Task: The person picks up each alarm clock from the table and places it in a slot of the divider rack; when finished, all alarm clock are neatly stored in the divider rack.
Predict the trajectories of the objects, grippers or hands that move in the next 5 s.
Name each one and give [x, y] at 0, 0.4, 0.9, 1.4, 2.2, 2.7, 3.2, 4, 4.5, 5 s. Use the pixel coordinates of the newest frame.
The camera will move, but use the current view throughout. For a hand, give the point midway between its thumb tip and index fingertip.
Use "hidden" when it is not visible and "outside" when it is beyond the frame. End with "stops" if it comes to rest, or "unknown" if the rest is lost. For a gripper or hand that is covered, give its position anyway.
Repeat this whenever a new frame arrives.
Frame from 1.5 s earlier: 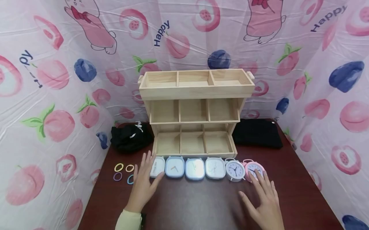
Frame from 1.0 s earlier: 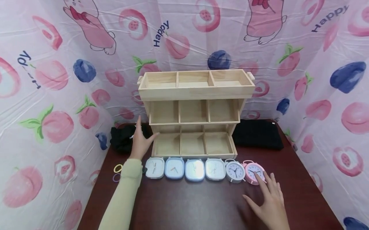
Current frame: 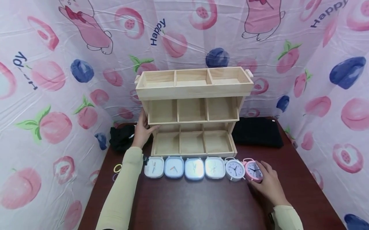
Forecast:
pink round twin-bell alarm clock: [254, 170] [253, 170] [255, 164] [239, 146] [214, 142] [212, 144] stops
white round twin-bell alarm clock: [235, 169] [235, 169] [235, 169] [235, 169] [235, 169] [235, 169] [235, 169] [232, 170] [234, 171] [240, 177]
right hand: [256, 172] [254, 168] [257, 163] [243, 149] [218, 144] [218, 148] [231, 159] [235, 170] [236, 171] [243, 176]

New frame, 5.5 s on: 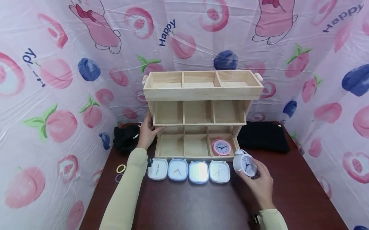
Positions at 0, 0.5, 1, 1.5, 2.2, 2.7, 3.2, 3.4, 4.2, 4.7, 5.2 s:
white round twin-bell alarm clock: [246, 165] [224, 150] [202, 148] [197, 147] stops
white square alarm clock: [220, 172] [220, 172] [220, 172] [220, 172] [220, 172] [220, 172] [220, 172] [221, 175] [219, 174] [220, 177] [217, 163]
right hand: [248, 165] [227, 153] [205, 150] [199, 149] [199, 151] [208, 153] [222, 167] [222, 174] [224, 173] [226, 176] [221, 163]

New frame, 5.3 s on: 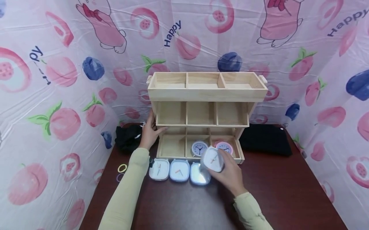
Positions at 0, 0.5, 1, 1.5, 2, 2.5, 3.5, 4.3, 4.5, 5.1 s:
white square alarm clock: [213, 160] [177, 145] [173, 146] [172, 148] [176, 148] stops
light blue square alarm clock: [200, 174] [200, 174] [200, 174] [200, 174] [200, 174] [200, 174] [211, 183] [217, 188] [220, 176] [236, 125]
right hand: [216, 160] [181, 148] [176, 150] [176, 151] [183, 154] [198, 166] [208, 179] [219, 185] [222, 176] [238, 132]

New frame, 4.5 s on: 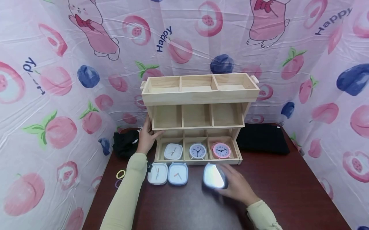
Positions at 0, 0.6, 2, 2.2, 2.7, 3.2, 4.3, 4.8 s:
light blue square alarm clock: [214, 176] [228, 126] [225, 114] stops
light blue square alarm clock: [178, 174] [178, 174] [178, 174] [178, 174] [178, 174] [177, 174] [190, 182] [195, 168]
right hand: [220, 177] [232, 132] [226, 121] [217, 132] [183, 170] [180, 175] [198, 182] [199, 169]

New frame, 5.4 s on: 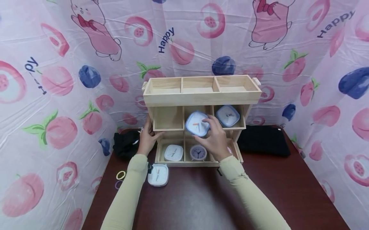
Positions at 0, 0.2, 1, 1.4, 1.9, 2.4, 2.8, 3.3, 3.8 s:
light blue square alarm clock: [198, 124] [198, 117] stops
white square alarm clock: [158, 175] [158, 175] [158, 175] [158, 175] [158, 175] [156, 174] [156, 175] [165, 181] [176, 182]
right hand: [202, 129] [201, 122] [199, 123] [190, 138] [167, 174] [160, 175] [162, 176] [172, 182] [182, 182]

